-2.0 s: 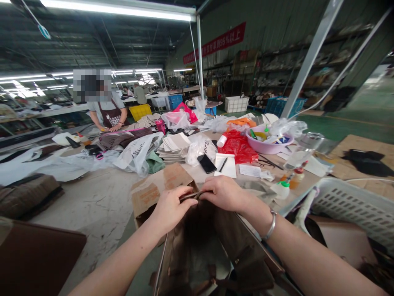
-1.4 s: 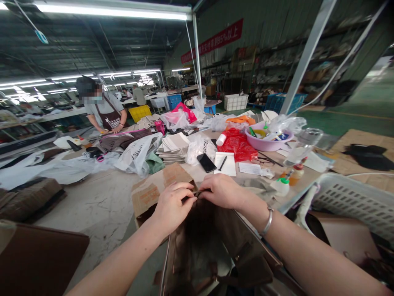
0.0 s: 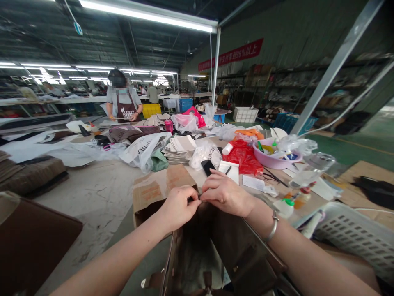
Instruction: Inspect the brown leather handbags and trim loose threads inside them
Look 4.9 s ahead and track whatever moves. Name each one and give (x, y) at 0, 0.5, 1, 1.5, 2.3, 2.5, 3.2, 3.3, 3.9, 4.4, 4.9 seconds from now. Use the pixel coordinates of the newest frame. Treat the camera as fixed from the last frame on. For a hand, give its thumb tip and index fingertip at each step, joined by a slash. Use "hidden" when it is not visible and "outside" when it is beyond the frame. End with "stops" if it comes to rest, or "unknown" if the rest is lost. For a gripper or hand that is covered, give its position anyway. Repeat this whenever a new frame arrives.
brown leather handbag with wrapped handles: (212, 255) (207, 254) (208, 253) (207, 252) (206, 249) (205, 252) (200, 257) (208, 255) (200, 257) (202, 259) (212, 263)
left hand: (197, 201)/(198, 205) (196, 205)/(198, 200) (194, 199)/(197, 204) (193, 201)/(197, 200) (184, 201)/(179, 209) (185, 222)/(173, 221) (182, 217)/(179, 213) (187, 216)/(182, 212) (186, 216)/(180, 219) (189, 215)/(181, 216) (197, 202)/(194, 206)

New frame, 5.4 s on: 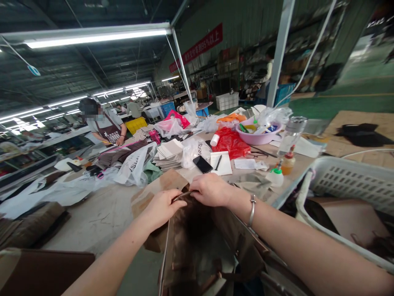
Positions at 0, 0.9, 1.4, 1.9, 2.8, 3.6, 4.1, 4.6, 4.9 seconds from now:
brown leather handbag with wrapped handles: (211, 251) (216, 249) (216, 252) (216, 256) (214, 254) (211, 256) (207, 258) (197, 245) (209, 217)
left hand: (187, 203)/(185, 204) (187, 201)/(194, 201) (182, 201)/(185, 207) (180, 197)/(185, 204) (194, 196)/(196, 192) (203, 205)/(208, 191) (170, 200)/(173, 185) outside/(201, 291) (214, 270)/(219, 245)
right hand: (194, 194)/(193, 194) (205, 196)/(205, 198) (202, 194)/(204, 196) (194, 195)/(197, 194) (223, 190)/(217, 181) outside/(272, 271) unknown

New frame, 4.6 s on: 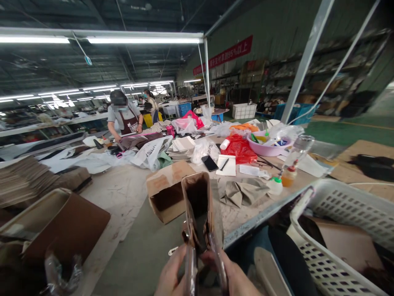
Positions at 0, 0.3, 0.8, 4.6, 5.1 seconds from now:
brown leather handbag with wrapped handles: (199, 214) (217, 192) (232, 192) hidden hidden
brown leather handbag with wrapped handles: (55, 232) (55, 232) (55, 232) (71, 225) (173, 206)
left hand: (195, 269)/(196, 247) (210, 228)/(216, 215) (179, 196)/(181, 192) (54, 188)/(64, 190) (157, 91)/(174, 102)
right hand: outside/(201, 257) (220, 267)/(213, 237) (273, 167)/(276, 175) unknown

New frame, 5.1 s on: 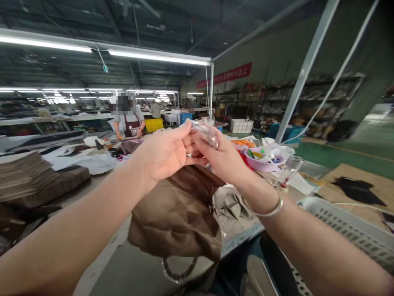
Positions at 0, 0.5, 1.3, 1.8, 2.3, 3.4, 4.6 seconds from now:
brown leather handbag with wrapped handles: (179, 212) (262, 208) (258, 223) (225, 209) (214, 208) (219, 218) (220, 218)
right hand: (197, 141)/(196, 127) (306, 133)/(319, 138) (329, 196)/(329, 192) (263, 271)/(251, 262) unknown

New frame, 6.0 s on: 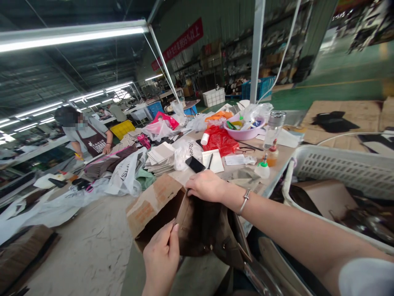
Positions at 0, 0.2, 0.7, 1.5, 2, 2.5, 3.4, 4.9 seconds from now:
brown leather handbag with wrapped handles: (209, 232) (208, 229) (207, 226) (205, 227) (204, 222) (205, 221) (196, 238) (201, 236)
left hand: (177, 230)/(177, 225) (183, 225)/(180, 212) (185, 196)/(183, 205) (192, 189)/(188, 194) (193, 188)/(188, 181) (191, 181)/(188, 188) (165, 223)/(162, 214) (201, 194)/(196, 197)
right hand: (189, 193)/(191, 191) (188, 193)/(191, 191) (195, 189)/(191, 182) (194, 180)/(196, 180) (197, 183)/(196, 169) (240, 260)/(240, 203) (227, 196)/(222, 176) (213, 202)/(211, 192)

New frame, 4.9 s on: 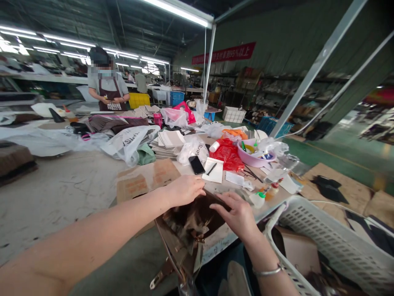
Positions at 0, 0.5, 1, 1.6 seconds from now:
left hand: (206, 192)/(199, 193) (205, 192)/(199, 192) (198, 198)/(193, 194) (197, 183)/(190, 186)
right hand: (215, 205)/(215, 195) (214, 201)/(213, 205) (210, 193)/(213, 200) (208, 193)/(212, 202)

